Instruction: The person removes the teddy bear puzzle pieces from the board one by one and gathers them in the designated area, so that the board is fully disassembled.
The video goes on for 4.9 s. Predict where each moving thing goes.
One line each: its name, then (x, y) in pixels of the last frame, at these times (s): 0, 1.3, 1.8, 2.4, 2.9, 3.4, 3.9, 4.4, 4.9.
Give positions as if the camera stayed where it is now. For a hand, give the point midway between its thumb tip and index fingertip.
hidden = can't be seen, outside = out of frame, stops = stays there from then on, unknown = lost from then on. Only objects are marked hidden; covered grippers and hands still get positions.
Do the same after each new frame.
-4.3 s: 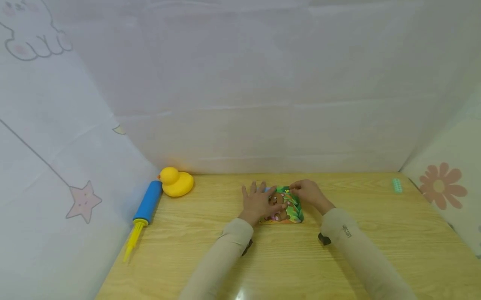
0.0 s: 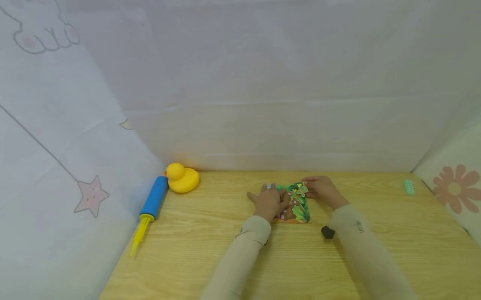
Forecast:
green and yellow corner puzzle piece: (300, 188) (342, 187) (349, 192) stops
left hand: (283, 195) (283, 196) (283, 196) (284, 197) (284, 196) (275, 190) (271, 192) stops
right hand: (297, 182) (340, 182) (348, 185) (351, 182) (342, 178) (310, 179) (290, 186) (287, 188) (287, 190)

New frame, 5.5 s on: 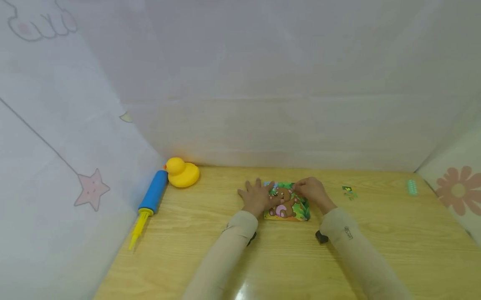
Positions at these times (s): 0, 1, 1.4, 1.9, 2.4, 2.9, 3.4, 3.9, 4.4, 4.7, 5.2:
green and brown edge puzzle piece: (285, 187) (285, 187) (284, 187) (289, 186) (295, 182) (307, 181) (322, 181) (332, 185) stops
right hand: (287, 188) (286, 187) (286, 185) (291, 183) (297, 180) (309, 178) (324, 178) (334, 181) (337, 183) stops

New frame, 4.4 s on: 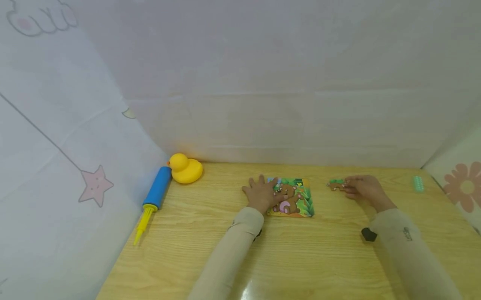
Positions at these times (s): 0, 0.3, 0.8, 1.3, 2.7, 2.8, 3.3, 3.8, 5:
left hand: (275, 186) (275, 186) (275, 186) (274, 186) (264, 185) stops
right hand: (340, 180) (341, 180) (343, 180) (338, 175) (276, 183) (276, 184) (274, 187) (274, 186) (281, 180)

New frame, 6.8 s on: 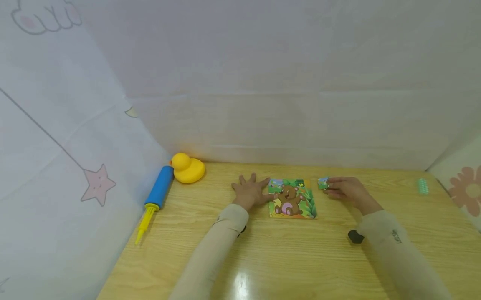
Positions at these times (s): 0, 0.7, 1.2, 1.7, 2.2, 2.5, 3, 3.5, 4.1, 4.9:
left hand: (266, 186) (266, 186) (266, 186) (265, 185) (273, 183) (287, 192) unknown
right hand: (323, 183) (320, 183) (323, 184) (314, 182) (307, 182) (303, 183) (300, 185) (300, 190) stops

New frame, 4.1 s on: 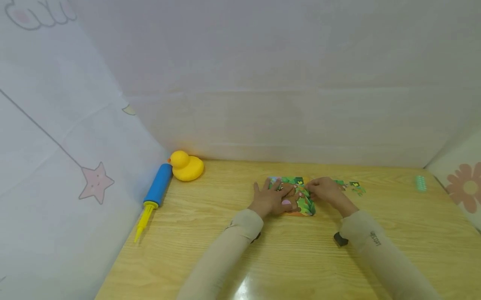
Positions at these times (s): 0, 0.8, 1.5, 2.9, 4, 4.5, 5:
puzzle piece with bear paw and leaves: (301, 194) (302, 193) (302, 193) (303, 193) (345, 192) (365, 200) (370, 201)
right hand: (299, 188) (300, 188) (299, 189) (300, 187) (344, 187) (361, 196) (372, 192)

